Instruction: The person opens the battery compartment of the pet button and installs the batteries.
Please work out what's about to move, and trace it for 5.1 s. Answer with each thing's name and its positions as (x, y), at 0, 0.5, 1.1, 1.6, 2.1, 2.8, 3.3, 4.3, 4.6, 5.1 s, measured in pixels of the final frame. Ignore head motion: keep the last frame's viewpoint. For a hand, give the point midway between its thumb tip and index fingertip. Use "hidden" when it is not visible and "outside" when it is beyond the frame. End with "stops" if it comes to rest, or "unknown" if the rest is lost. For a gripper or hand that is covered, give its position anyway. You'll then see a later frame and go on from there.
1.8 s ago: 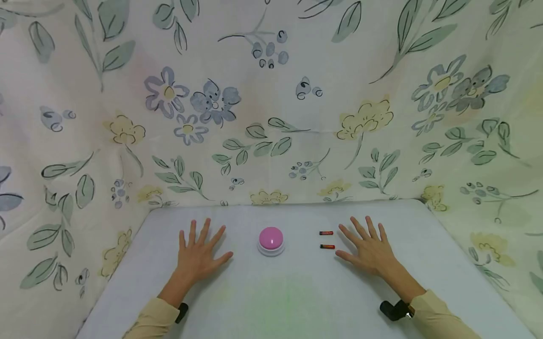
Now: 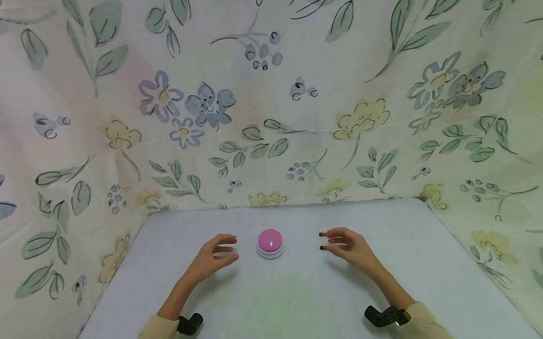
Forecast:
pink and white pet button: (271, 243) (271, 243) (271, 243) (270, 242) (273, 241) (276, 247) (278, 250) (283, 250) stops
left hand: (235, 248) (248, 242) (261, 240) (267, 242) (271, 241) (275, 246) (277, 248) (282, 248) (283, 251) (284, 247)
right hand: (329, 243) (302, 240) (278, 239) (273, 242) (277, 242) (280, 247) (283, 253) (287, 254) stops

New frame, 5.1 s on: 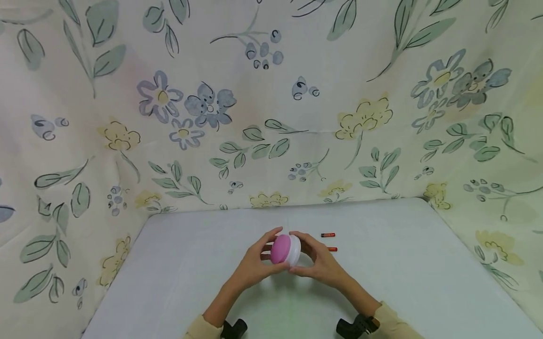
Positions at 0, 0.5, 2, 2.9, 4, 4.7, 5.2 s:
left hand: (286, 249) (284, 249) (285, 261) (279, 261) stops
right hand: (289, 253) (287, 253) (291, 260) (292, 259) (284, 260) (281, 260) (281, 263)

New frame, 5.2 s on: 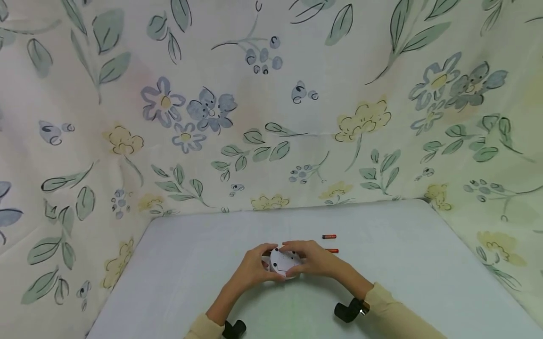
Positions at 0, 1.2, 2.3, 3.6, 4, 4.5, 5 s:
white battery cover: (288, 264) (292, 254) (327, 259) (335, 278) stops
right hand: (282, 265) (296, 255) (332, 262) (353, 246) (344, 236) (331, 239) (334, 239)

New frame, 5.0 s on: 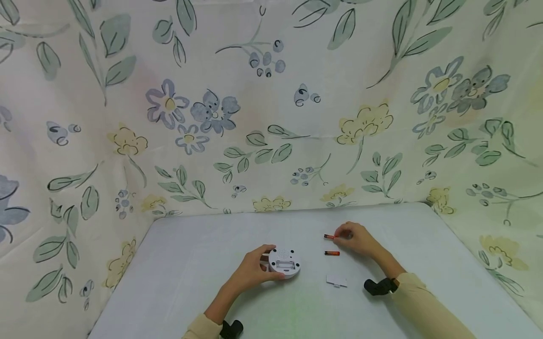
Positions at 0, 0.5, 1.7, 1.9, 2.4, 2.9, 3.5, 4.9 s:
red and black battery: (331, 236) (331, 235) (317, 243) (311, 245) (300, 249) (293, 256) (288, 259) (286, 260)
right hand: (335, 242) (335, 240) (321, 245) (316, 247) (305, 250) (295, 257) (290, 260) (286, 252)

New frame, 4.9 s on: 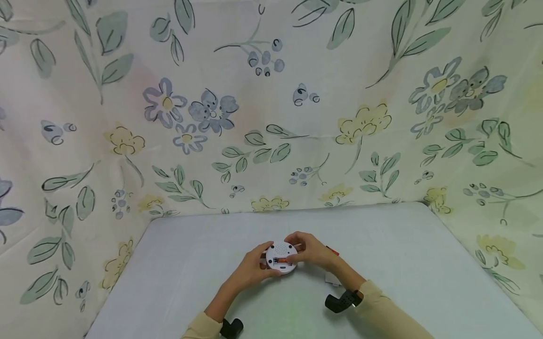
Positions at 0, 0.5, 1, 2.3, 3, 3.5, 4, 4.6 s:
red and black battery: (333, 250) (333, 250) (333, 250) (331, 246) (313, 245) (309, 240) (309, 244) (299, 248)
right hand: (285, 252) (310, 236) (331, 241) (334, 251) (316, 245) (310, 238) (306, 242) (297, 249)

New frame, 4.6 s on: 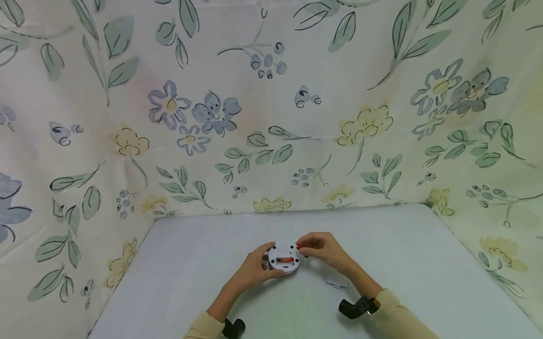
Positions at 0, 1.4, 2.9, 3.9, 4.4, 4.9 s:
red and black battery: (300, 249) (284, 260) stops
right hand: (299, 249) (280, 260) (282, 268) (283, 271) (295, 251) (318, 242)

